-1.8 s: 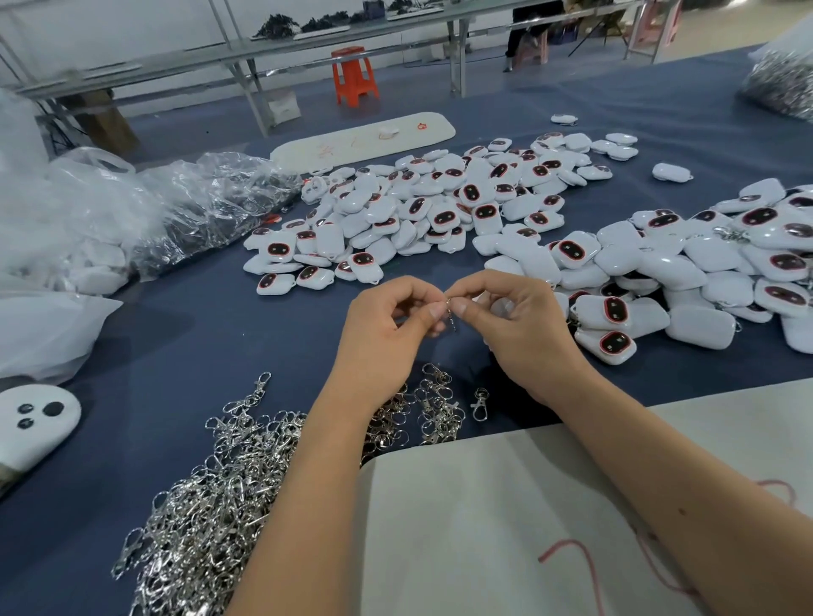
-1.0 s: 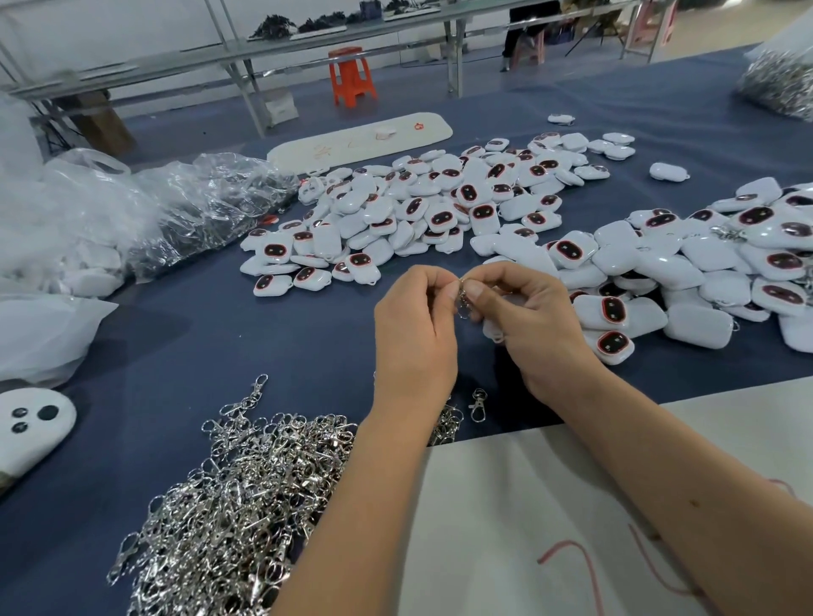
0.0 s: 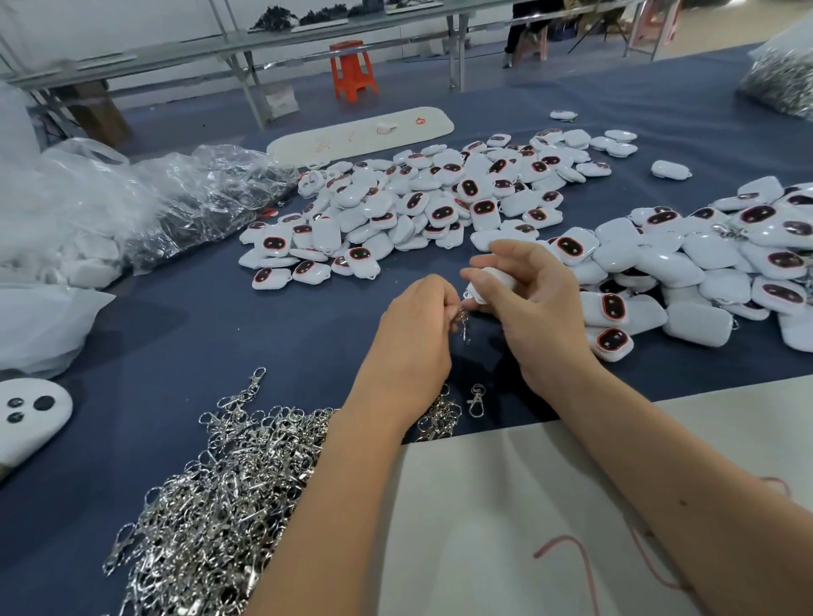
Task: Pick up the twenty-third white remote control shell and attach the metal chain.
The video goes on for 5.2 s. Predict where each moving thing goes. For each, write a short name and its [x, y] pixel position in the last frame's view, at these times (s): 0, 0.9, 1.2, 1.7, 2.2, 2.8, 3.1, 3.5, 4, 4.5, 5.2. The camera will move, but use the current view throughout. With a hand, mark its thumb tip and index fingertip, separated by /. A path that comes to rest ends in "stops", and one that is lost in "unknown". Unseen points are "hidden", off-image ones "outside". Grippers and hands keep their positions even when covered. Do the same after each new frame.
white remote control shell: [490, 286] [493, 295] [489, 298] [485, 300] [489, 296] [466, 292] [467, 290] [463, 286] [464, 281] [468, 275] [460, 282]
metal chain clasp: [464, 323] [465, 319] [466, 323] [468, 323] [470, 306] [447, 303] [446, 309] [431, 290] [431, 295] [440, 291] [430, 286]
left hand: [445, 308]/[454, 318] [448, 309]/[457, 318] [448, 313]/[456, 323] [441, 316]/[456, 317] [454, 297]/[467, 286] [430, 295]/[440, 293] [421, 303]/[435, 303] [423, 293]/[431, 284] [417, 287]/[429, 279] [431, 290]/[438, 282] [426, 290]/[428, 282]
right hand: [472, 274]/[491, 251] [475, 269]/[476, 295] [476, 275]/[475, 300] [479, 276]/[482, 304] [479, 262]/[480, 292] [464, 282]/[455, 284] [455, 293]/[454, 279] [448, 292]/[455, 271] [454, 298]/[450, 272] [459, 292]/[454, 262] [454, 294]/[450, 273]

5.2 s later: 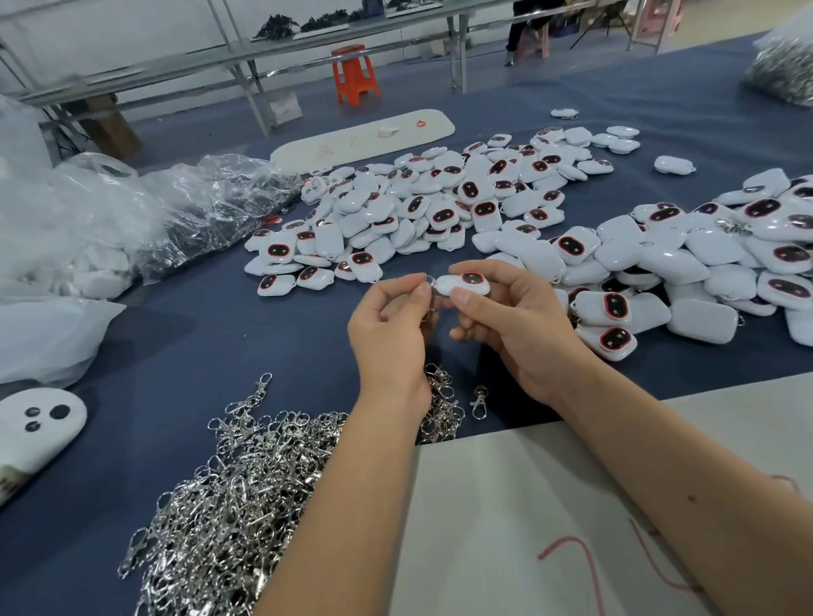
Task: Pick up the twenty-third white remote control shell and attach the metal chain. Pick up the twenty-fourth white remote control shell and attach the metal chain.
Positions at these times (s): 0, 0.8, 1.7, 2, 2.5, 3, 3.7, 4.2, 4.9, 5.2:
white remote control shell: [461, 285] [478, 272] [513, 259] [538, 255] stops
metal chain clasp: [431, 290] [449, 288] hidden hidden hidden hidden hidden hidden hidden hidden
white remote control shell: [365, 267] [365, 267] [365, 267] [365, 267] [365, 267] [440, 287] [471, 315] [484, 306] [485, 303] [489, 301]
metal chain clasp: hidden hidden hidden hidden hidden [441, 378] [428, 322] [446, 310] [440, 307] [447, 312]
left hand: [427, 293]/[428, 285] [450, 296]/[450, 289] [449, 297]/[448, 289] [415, 307]/[389, 295] [368, 316]/[371, 315] [446, 378]/[435, 350] [418, 313]/[415, 324] [443, 313]/[445, 303] [432, 301]/[436, 308] [436, 311]/[442, 309]
right hand: [454, 297]/[450, 275] [470, 280]/[464, 261] [494, 262]/[518, 240] [535, 271]/[604, 210] [393, 294]/[339, 260] [429, 285]/[433, 288] [429, 329]/[432, 324] [455, 313]/[450, 313] [445, 306]/[443, 306] [452, 303]/[446, 300]

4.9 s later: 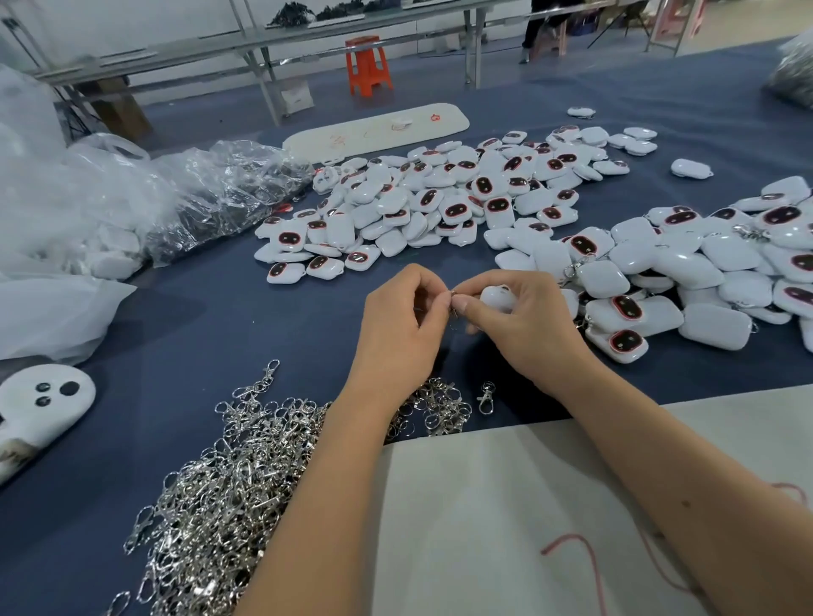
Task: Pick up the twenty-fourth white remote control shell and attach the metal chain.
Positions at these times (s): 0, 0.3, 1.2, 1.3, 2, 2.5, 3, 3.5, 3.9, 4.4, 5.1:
white remote control shell: [498, 298] [502, 297] [498, 299] [503, 298] [495, 305] [503, 300] [503, 299] [479, 275] [491, 286] [490, 295] [496, 270]
metal chain clasp: [451, 301] [457, 306] [456, 311] [458, 315] [454, 321] [457, 313] [452, 301] [460, 306] [463, 312] stops
left hand: [443, 294]/[447, 301] [447, 305]/[453, 303] [448, 302]/[453, 307] [447, 300]/[454, 304] [441, 305]/[446, 315] [448, 301]/[451, 308] [439, 291]/[449, 299] [437, 295]/[447, 304] [441, 303]/[452, 308] [443, 308]/[453, 318] [449, 307]/[456, 315]
right hand: [456, 300]/[454, 300] [463, 297]/[457, 294] [459, 299]/[451, 303] [461, 296]/[456, 301] [457, 309]/[453, 303] [462, 300]/[456, 305] [463, 297]/[456, 299] [470, 282]/[478, 270] [498, 277]/[476, 276] [488, 286]/[471, 290] [495, 256]/[488, 273]

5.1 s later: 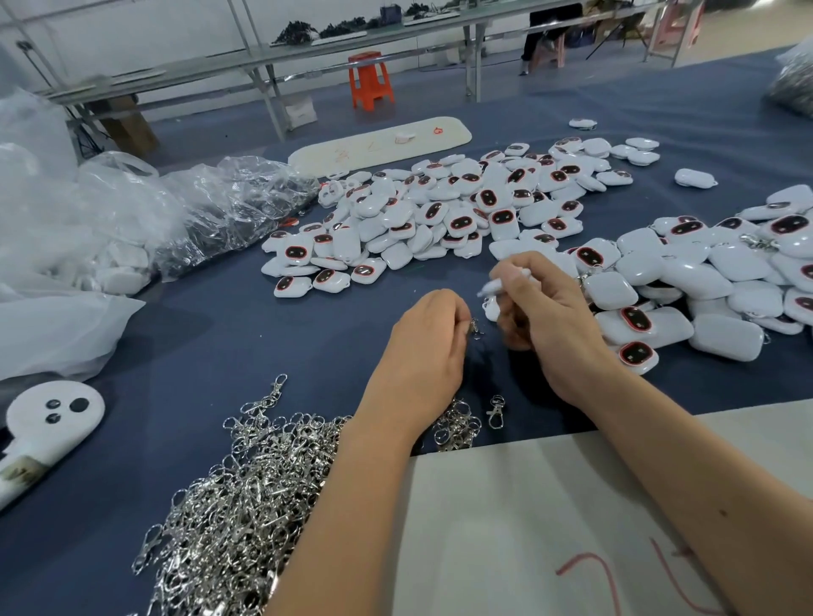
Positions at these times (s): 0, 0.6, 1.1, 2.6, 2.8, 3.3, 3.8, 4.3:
white remote control shell: [503, 283] [499, 305] [505, 296] [479, 295] [479, 297] [476, 291] [481, 292] [484, 291]
metal chain clasp: [474, 329] [479, 331] [483, 316] [452, 304] [447, 296] [454, 311] [448, 295] [455, 298]
left hand: [457, 321]/[464, 328] [464, 327]/[468, 332] [469, 312]/[473, 313] [441, 298]/[440, 291] [435, 301]/[441, 299] [443, 302]/[446, 291] [438, 299]/[446, 291] [443, 304]/[450, 288]
right hand: [502, 269]/[495, 286] [497, 298]/[485, 292] [502, 291]/[494, 285] [474, 304]/[475, 282] [475, 305]/[476, 285] [479, 300]/[473, 278] [482, 294]/[476, 281] [490, 283]/[480, 279]

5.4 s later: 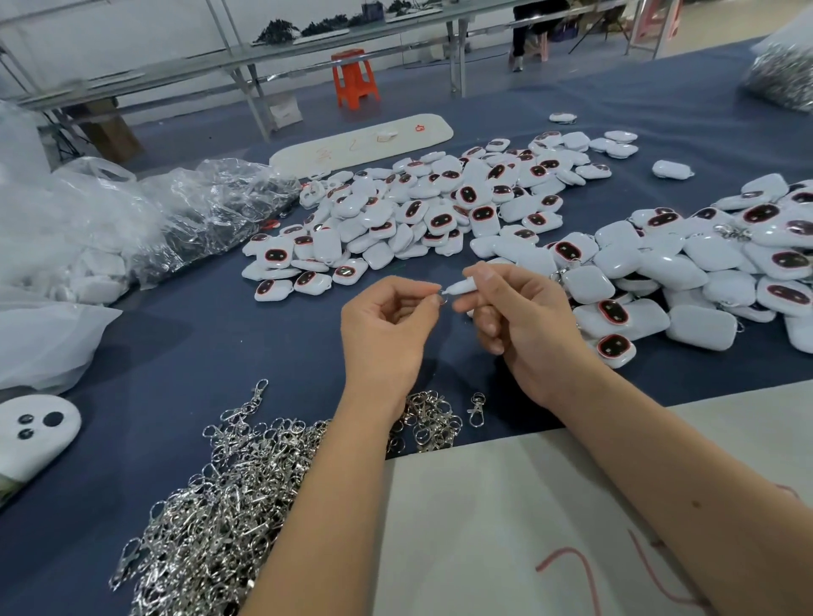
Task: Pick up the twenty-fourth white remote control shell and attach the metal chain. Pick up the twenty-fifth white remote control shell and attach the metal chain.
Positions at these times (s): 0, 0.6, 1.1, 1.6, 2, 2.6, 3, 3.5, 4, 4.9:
white remote control shell: [440, 220] [440, 220] [440, 220] [405, 293] [463, 300] [483, 308] [480, 312] [476, 317] [485, 309] [486, 306]
metal chain clasp: [476, 410] [476, 410] [476, 410] [476, 410] [476, 410] [446, 359] [434, 317] [434, 313] [441, 313] [446, 320]
left hand: [434, 301]/[437, 290] [373, 301]/[381, 294] [375, 308]/[385, 301] [374, 309]/[387, 302] [457, 379]/[444, 377] [442, 363]/[439, 366] [427, 329]/[421, 319] [430, 328]/[428, 313] [437, 324]/[432, 321] [430, 310]/[440, 314]
right hand: [479, 269]/[465, 278] [518, 277]/[526, 242] [440, 277]/[429, 226] [405, 307]/[404, 276] [456, 306]/[446, 289] [442, 303]/[469, 314] [470, 318]/[430, 302] [439, 316]/[435, 318] [450, 303]/[445, 306] [447, 301]/[439, 303]

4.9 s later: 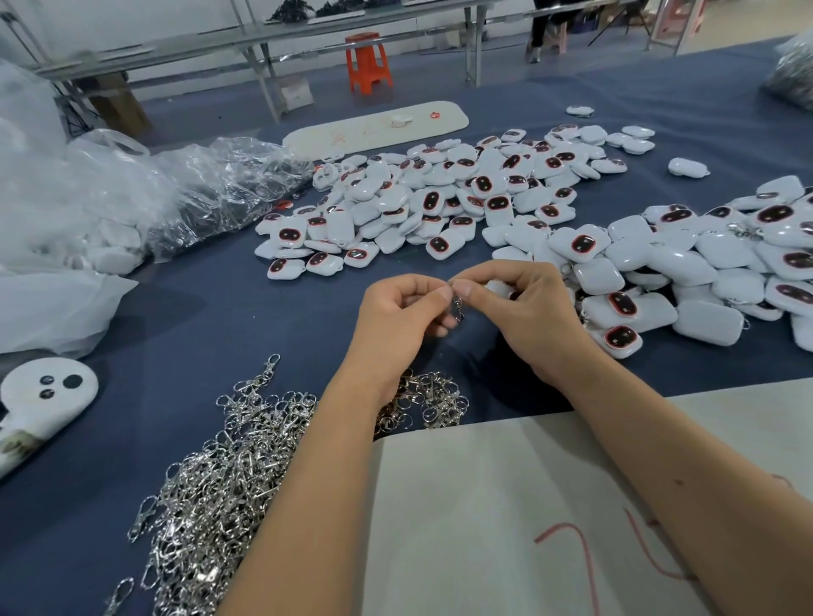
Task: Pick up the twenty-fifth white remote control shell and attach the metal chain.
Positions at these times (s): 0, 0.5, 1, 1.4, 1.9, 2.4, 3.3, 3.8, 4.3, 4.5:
metal chain clasp: [457, 304] [459, 294] [457, 293] [462, 285] [456, 306] [456, 306] [454, 307] [452, 304] [465, 313] [469, 315]
right hand: [459, 285]/[452, 286] [465, 282]/[456, 284] [465, 282]/[458, 284] [472, 279]/[463, 285] [464, 292]/[455, 290] [467, 295]/[458, 295] [462, 299]/[456, 302] [461, 281]/[467, 288] [476, 271]/[468, 278] [481, 280]/[471, 292]

